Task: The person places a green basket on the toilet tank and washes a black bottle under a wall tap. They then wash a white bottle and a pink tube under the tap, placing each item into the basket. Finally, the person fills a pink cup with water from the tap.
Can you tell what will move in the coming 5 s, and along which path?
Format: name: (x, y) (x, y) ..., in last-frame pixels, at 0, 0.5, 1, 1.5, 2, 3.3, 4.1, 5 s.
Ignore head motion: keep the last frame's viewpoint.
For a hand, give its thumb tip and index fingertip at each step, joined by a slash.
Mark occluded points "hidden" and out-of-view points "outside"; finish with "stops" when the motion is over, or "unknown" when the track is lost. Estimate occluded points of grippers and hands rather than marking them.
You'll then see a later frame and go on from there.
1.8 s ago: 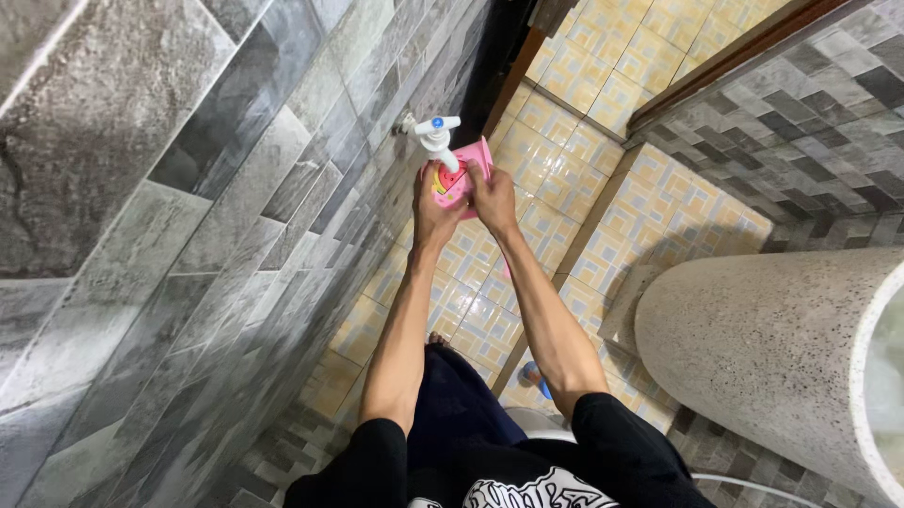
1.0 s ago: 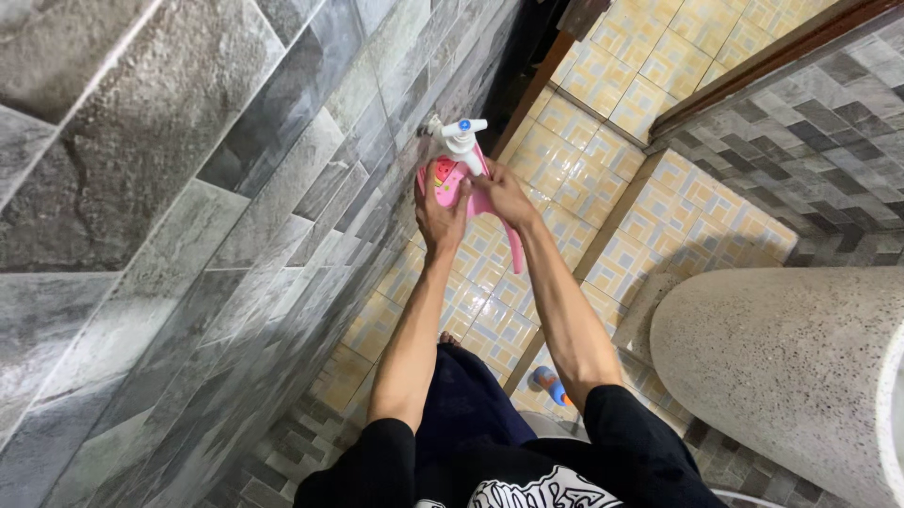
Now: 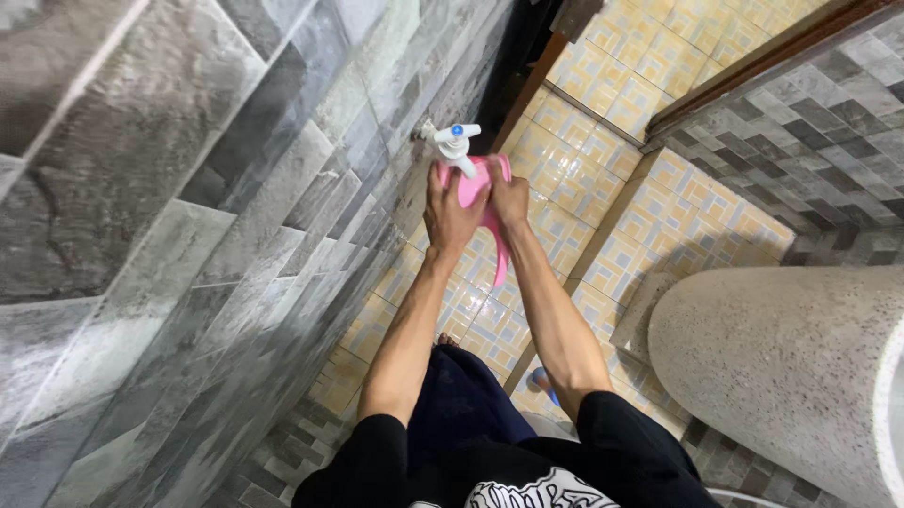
pink plastic water dipper with handle: (470, 189) (478, 185) (475, 191) (457, 195) (463, 175) (457, 183) (450, 183) (461, 186)
left hand: (484, 186)/(457, 165) (462, 172)/(448, 162) (455, 167)/(442, 162) (453, 190)/(423, 180) (453, 169)/(429, 153) (464, 175)/(428, 151) (459, 175)/(417, 153) (445, 161)/(431, 157)
right hand: (494, 161)/(487, 188) (471, 189)/(476, 181) (467, 191)/(463, 190) (476, 176)/(475, 193) (484, 158)/(485, 187) (479, 169)/(475, 192) (466, 164)/(467, 173) (474, 173)/(472, 171)

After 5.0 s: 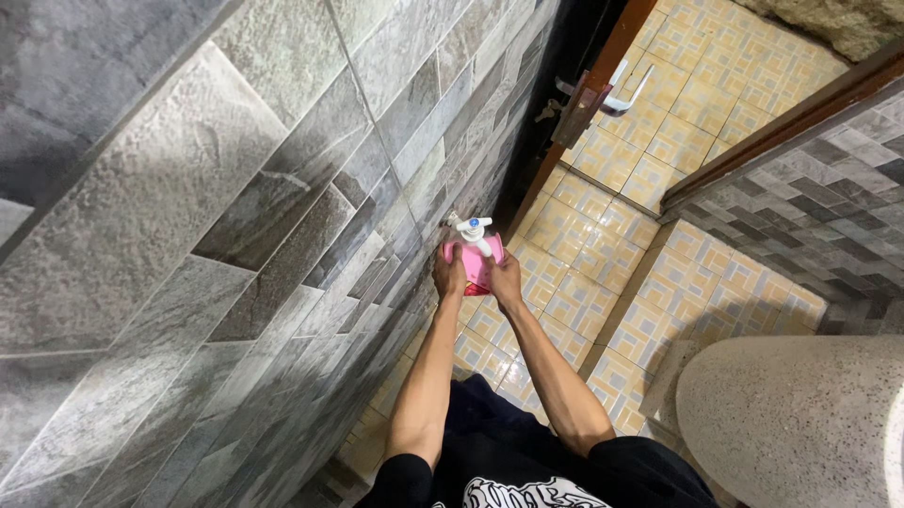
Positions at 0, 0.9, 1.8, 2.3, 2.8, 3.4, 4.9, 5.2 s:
left hand: (459, 244)/(447, 238) (468, 247)/(459, 235) (460, 239)/(452, 230) (458, 238)/(449, 231) (475, 245)/(443, 230) (467, 247)/(452, 234) (485, 262)/(456, 238) (489, 261)/(463, 233)
right hand: (485, 253)/(483, 251) (480, 258)/(487, 245) (482, 245)/(485, 244) (479, 250)/(484, 244) (486, 248)/(487, 234) (488, 249)/(496, 224) (502, 237)/(496, 243) (505, 233)/(498, 236)

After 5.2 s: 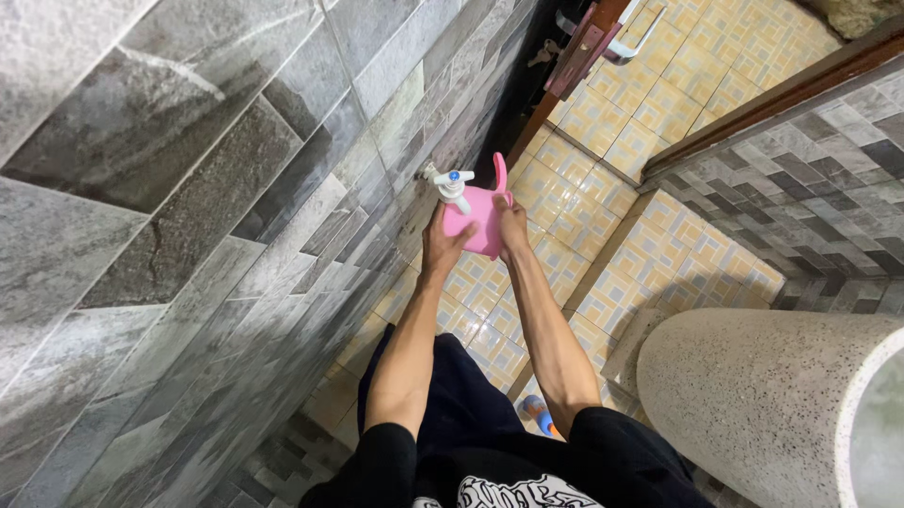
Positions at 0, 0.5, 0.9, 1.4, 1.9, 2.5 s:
left hand: (479, 221)/(453, 189) (458, 204)/(458, 201) (461, 209)/(447, 192) (472, 206)/(446, 193) (486, 220)/(465, 195) (459, 202)/(461, 200)
right hand: (498, 194)/(490, 198) (496, 203)/(492, 199) (492, 217)/(489, 211) (494, 204)/(485, 218) (514, 202)/(502, 197) (515, 201)/(500, 199)

